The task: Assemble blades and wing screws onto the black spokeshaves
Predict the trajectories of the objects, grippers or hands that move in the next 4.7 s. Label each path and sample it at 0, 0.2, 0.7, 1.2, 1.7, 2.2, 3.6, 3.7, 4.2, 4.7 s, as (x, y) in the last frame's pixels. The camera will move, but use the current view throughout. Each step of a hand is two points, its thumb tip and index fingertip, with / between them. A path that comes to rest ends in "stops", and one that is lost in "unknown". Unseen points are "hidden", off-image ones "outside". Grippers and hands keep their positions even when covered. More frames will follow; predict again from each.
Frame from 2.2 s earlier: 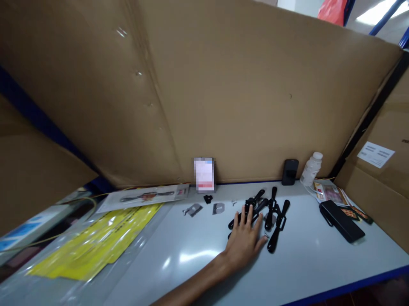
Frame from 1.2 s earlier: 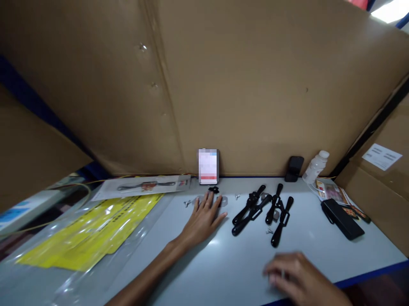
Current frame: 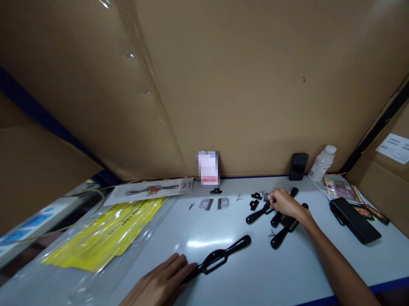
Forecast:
black spokeshave: (215, 259) (232, 255) (247, 249) (247, 251) (246, 248) (244, 253) (247, 244) (247, 245) (246, 245) (244, 248)
slotted steel blade: (267, 196) (267, 196) (269, 196) (269, 196) (244, 230) (241, 239) stops
small black blade cap: (256, 196) (256, 196) (256, 196) (256, 196) (256, 196) (256, 196) (257, 195) (257, 195) (245, 225) (243, 244)
left hand: (183, 277)/(203, 266) (206, 261)/(216, 262) (231, 248)/(238, 251) (230, 247)/(237, 249) (229, 244)/(234, 241) (226, 246)/(233, 242) (229, 245)/(230, 249) stops
right hand: (275, 205)/(272, 207) (272, 200)/(271, 201) (268, 205)/(266, 195) (269, 197)/(271, 195) (245, 232)/(247, 232) (243, 240)/(243, 241) (258, 197)/(258, 194) (258, 200)/(258, 194) (246, 223)/(244, 224) (265, 195)/(262, 197)

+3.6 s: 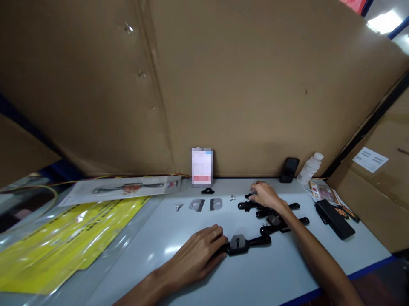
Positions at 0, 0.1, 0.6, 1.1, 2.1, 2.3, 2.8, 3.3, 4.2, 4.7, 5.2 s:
small black blade cap: (250, 196) (249, 197) (239, 227) (237, 246) (238, 246) (238, 245) (237, 247) (234, 246) (233, 248) stops
silver wing screw: (255, 195) (255, 195) (255, 195) (255, 195) (256, 194) (254, 201) (233, 241) hidden hidden hidden hidden
right hand: (251, 199)/(250, 195) (250, 201)/(250, 196) (241, 225)/(239, 225) (259, 196)/(255, 198) (256, 196)/(252, 193) (254, 201)/(249, 200) (238, 240)/(235, 243) (238, 238)/(237, 246) (236, 239)/(234, 242) (235, 242)/(238, 250) (239, 243)/(240, 249)

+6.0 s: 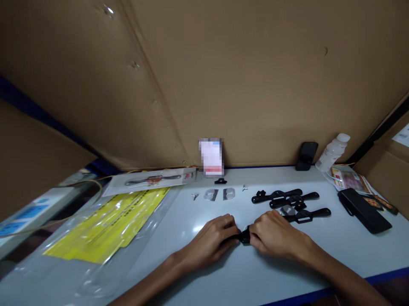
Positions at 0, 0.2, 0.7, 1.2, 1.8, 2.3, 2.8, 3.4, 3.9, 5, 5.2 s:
black spokeshave: (247, 237) (250, 236) (251, 237) (250, 237) (248, 239) (247, 239) (250, 236) (250, 236) (250, 231) (285, 178) (285, 178)
small black blade cap: (245, 235) (250, 234) (251, 234) (250, 234) (248, 237) (246, 238) (250, 234) (250, 234) (250, 227) (285, 177) (285, 177)
silver wing screw: hidden (250, 230) (251, 231) (251, 231) (249, 231) (247, 230) (250, 230) (249, 230) (249, 226) (286, 176) (286, 176)
left hand: (236, 237)/(239, 240) (236, 237)/(240, 238) (236, 237)/(242, 237) (236, 237)/(243, 236) (236, 237)/(242, 238) (236, 237)/(239, 238) (236, 238)/(238, 238) (235, 237)/(239, 236) (236, 233)/(242, 230) (230, 226)/(238, 224) (230, 225)/(238, 225)
right hand: (254, 233)/(255, 238) (262, 222)/(258, 227) (262, 226)/(260, 234) (262, 229)/(260, 237) (258, 234)/(257, 238) (249, 230)/(255, 231) (255, 212)/(260, 223) (266, 222)/(268, 222) (269, 229)/(264, 230) (313, 198)/(309, 192) (313, 215)/(309, 210)

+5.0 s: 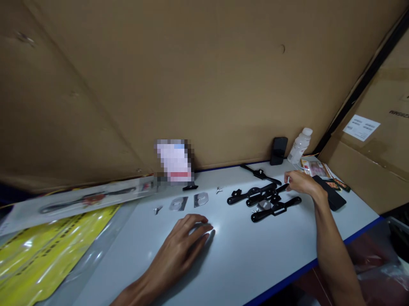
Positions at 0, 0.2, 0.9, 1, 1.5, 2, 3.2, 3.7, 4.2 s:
black spokeshave: (278, 209) (278, 209) (231, 236) (232, 238) (233, 249) (232, 248) (234, 246) (233, 245) (232, 243)
slotted steel blade: (265, 205) (265, 205) (265, 205) (265, 205) (253, 209) (241, 212) (235, 239) stops
silver wing screw: (259, 209) (259, 209) (259, 209) (259, 209) (232, 203) stops
left hand: (204, 233)/(213, 230) (203, 233)/(214, 231) (211, 244)/(221, 239) (212, 245)/(222, 241) (214, 251)/(224, 247) (214, 249)/(223, 246) stops
right hand: (287, 189)/(283, 184) (288, 204)/(284, 201) (258, 205)/(258, 206) (253, 208)/(253, 209) (238, 201)/(233, 200) (251, 214)/(243, 216) (239, 231)/(241, 234) (240, 231)/(239, 236) (243, 206)/(242, 211)

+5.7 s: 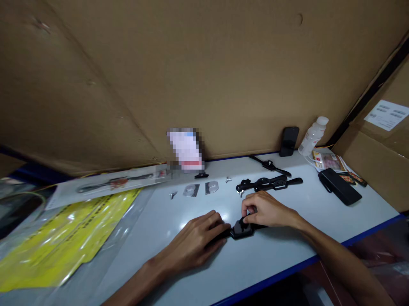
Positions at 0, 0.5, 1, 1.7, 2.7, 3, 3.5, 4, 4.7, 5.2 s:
small black blade cap: (243, 224) (243, 227) (242, 228) (242, 229) (239, 229) stops
silver wing screw: (241, 193) (241, 193) (242, 197) (243, 202) hidden hidden hidden hidden hidden hidden
right hand: (247, 222)/(246, 221) (245, 215)/(247, 219) (246, 197)/(243, 198) (242, 204)/(242, 201) (242, 223)/(242, 227) (243, 222)/(238, 224) (242, 224)/(243, 229) (243, 219)/(236, 221) (243, 226)/(246, 232) (239, 225)/(244, 226)

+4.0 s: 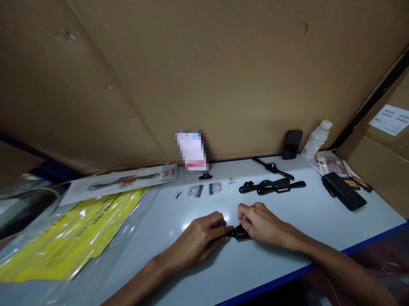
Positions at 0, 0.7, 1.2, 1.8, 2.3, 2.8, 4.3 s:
right hand: (245, 221)/(238, 223) (245, 228)/(248, 234) (241, 227)/(247, 228) (248, 220)/(250, 225) (248, 225)/(251, 231) (246, 226)/(250, 232) (257, 221)/(255, 230)

